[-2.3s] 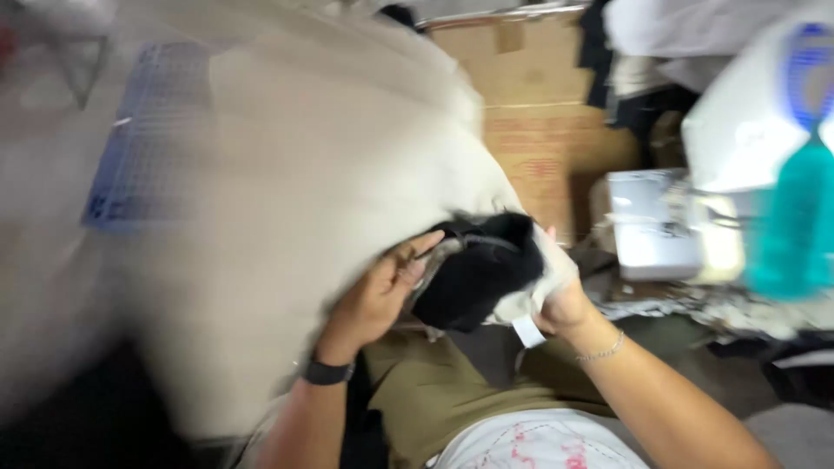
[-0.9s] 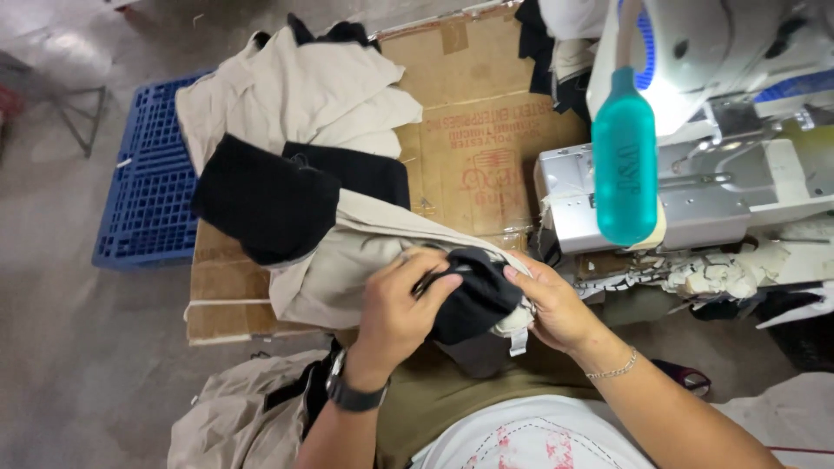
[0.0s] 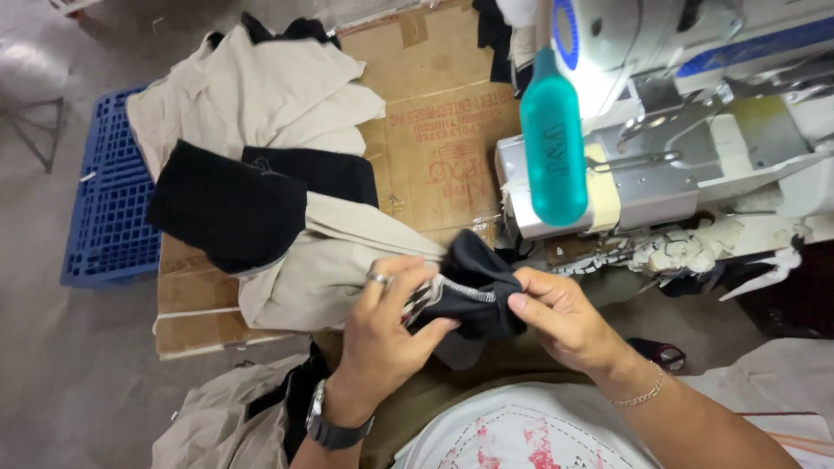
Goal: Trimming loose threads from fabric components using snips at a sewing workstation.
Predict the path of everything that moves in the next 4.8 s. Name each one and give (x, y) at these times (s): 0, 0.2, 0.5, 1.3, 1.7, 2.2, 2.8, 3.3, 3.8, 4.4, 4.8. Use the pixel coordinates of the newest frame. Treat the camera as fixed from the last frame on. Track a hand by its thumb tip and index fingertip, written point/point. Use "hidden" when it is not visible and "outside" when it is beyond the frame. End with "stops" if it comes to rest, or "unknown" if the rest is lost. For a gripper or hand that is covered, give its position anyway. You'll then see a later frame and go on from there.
beige garment with black cuffs: (332, 250) (337, 249) (345, 247) (339, 248) (359, 253) (352, 257) (337, 253) (335, 242) (348, 272) (344, 263) (353, 272)
red-handled thread snips: (417, 302) (414, 328) (414, 333) (440, 341) (394, 339) (400, 315) (386, 304) (435, 277) (444, 210) (423, 232) (426, 232)
left hand: (454, 320)/(437, 282) (421, 316)/(429, 316) (419, 317)/(428, 317) (452, 326)/(447, 323) (432, 322)/(424, 341) (429, 307)/(419, 326) (423, 291)/(405, 316) (475, 264)/(465, 279) (474, 199)/(454, 219) (483, 211)/(465, 202) (451, 215)/(451, 226)
right hand: (510, 300)/(510, 313) (505, 310)/(493, 311) (501, 321)/(479, 302) (500, 320)/(469, 266) (495, 315)/(492, 323) (518, 317)/(484, 330) (513, 313)/(498, 342) (501, 324)/(496, 334) (543, 240)/(520, 247) (542, 220)/(521, 234) (539, 231)/(512, 237)

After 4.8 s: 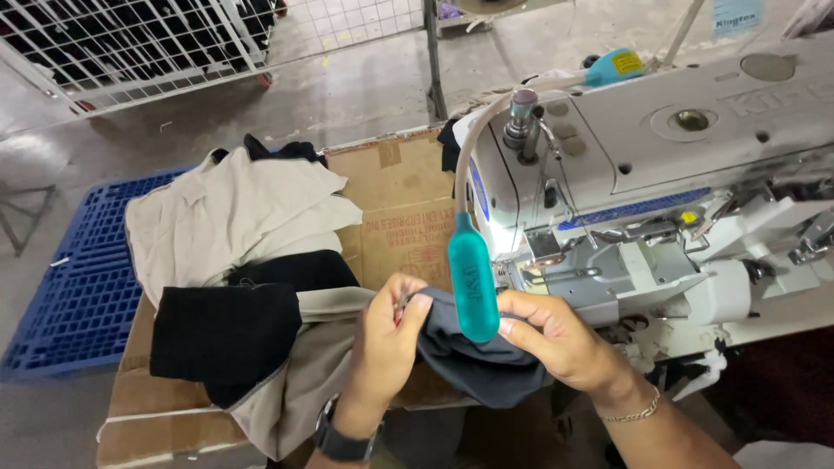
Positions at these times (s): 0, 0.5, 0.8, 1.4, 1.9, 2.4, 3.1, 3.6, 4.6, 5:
beige garment with black cuffs: (328, 341) (333, 346) (334, 348) (348, 337) (345, 342) (346, 338) (348, 337) (346, 339) stops
red-handled thread snips: (400, 311) (426, 293) (427, 283) (449, 339) (455, 337) (451, 335) (456, 329) (458, 326) (452, 332) (449, 335)
left hand: (424, 298)/(423, 308) (460, 282)/(447, 300) (460, 274)/(444, 294) (461, 341)/(453, 319) (472, 336)/(457, 326) (470, 332)/(456, 314) (470, 332)/(459, 311) (470, 330)/(457, 313) stops
right hand: (498, 325)/(476, 326) (490, 334)/(488, 314) (487, 342)/(485, 322) (476, 341)/(470, 284) (474, 346)/(469, 284) (475, 342)/(470, 283) (474, 341)/(470, 281) (472, 339)/(468, 281) stops

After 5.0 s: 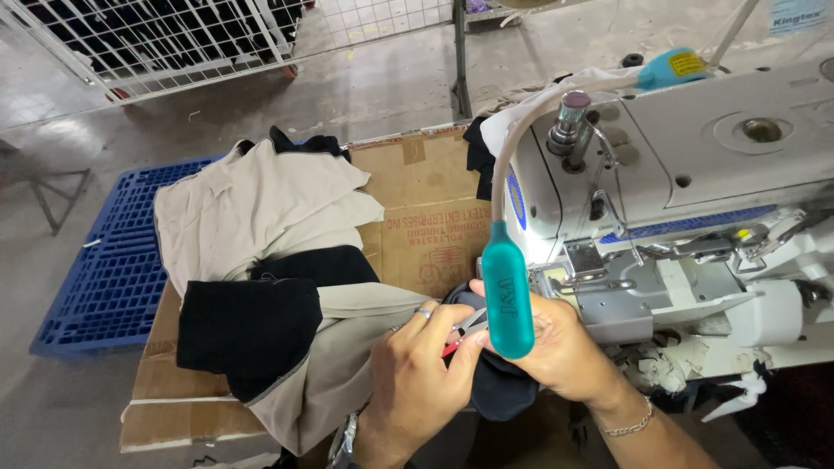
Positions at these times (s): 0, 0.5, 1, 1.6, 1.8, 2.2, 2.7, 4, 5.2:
left hand: (480, 333)/(470, 317) (481, 331)/(472, 316) (480, 330)/(472, 315) (473, 331)/(462, 311) (477, 332)/(463, 308) (485, 339)/(475, 314) (481, 334)/(472, 312) (491, 342)/(466, 338) (484, 350)/(470, 320)
right hand: (482, 343)/(476, 282) (484, 343)/(480, 281) (483, 343)/(479, 281) (485, 340)/(482, 279) (488, 331)/(483, 276) (488, 331)/(485, 280) (485, 330)/(486, 293) (489, 323)/(476, 280) (497, 319)/(489, 281)

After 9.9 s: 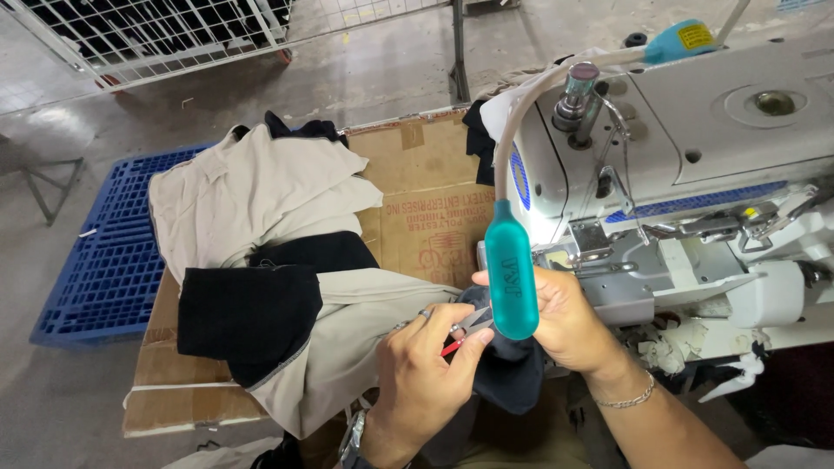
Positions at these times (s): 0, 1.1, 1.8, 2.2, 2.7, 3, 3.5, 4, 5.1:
red-handled thread snips: (461, 332) (451, 337) (458, 334) (452, 337) (460, 339) (452, 333) (453, 336) (437, 328) (466, 333)
left hand: (486, 331)/(469, 316) (473, 334)/(459, 315) (476, 332)/(461, 311) (476, 331)/(463, 318) (487, 334)/(461, 333) (480, 335)/(454, 329) (481, 337)/(459, 330) (484, 332)/(448, 308) (473, 316)/(481, 302)
right hand: (492, 315)/(480, 278) (493, 307)/(481, 269) (491, 305)/(478, 273) (488, 309)/(476, 275) (487, 315)/(471, 277) (485, 308)/(469, 269) (482, 310)/(469, 275) (487, 297)/(481, 277) (490, 311)/(485, 298)

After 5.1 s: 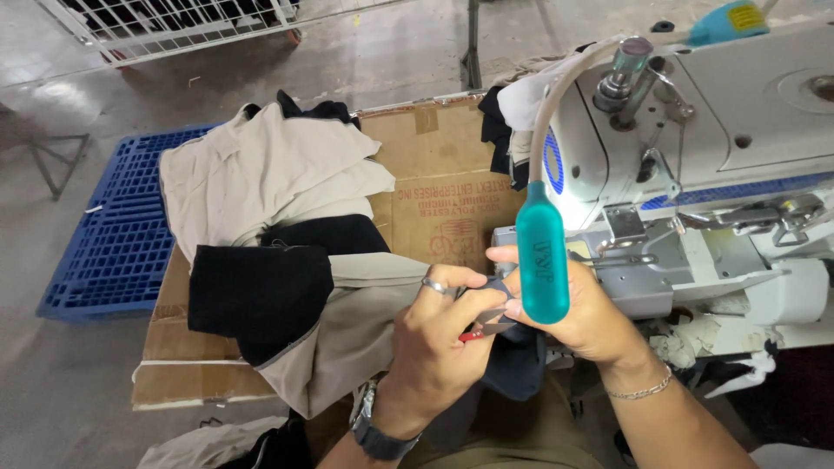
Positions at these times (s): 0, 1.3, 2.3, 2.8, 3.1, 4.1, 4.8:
red-handled thread snips: (482, 328) (473, 331) (473, 337) (514, 351) (438, 328) (423, 320) (471, 319)
left hand: (489, 311)/(500, 297) (483, 331)/(482, 309) (496, 336)/(472, 334) (533, 365)/(514, 360) (472, 337)/(453, 319) (455, 309)/(432, 304) (483, 319)/(478, 301)
right hand: (506, 308)/(500, 295) (503, 310)/(494, 274) (505, 306)/(493, 295) (495, 287)/(490, 272) (497, 292)/(485, 257) (504, 312)/(490, 258) (501, 307)/(496, 299)

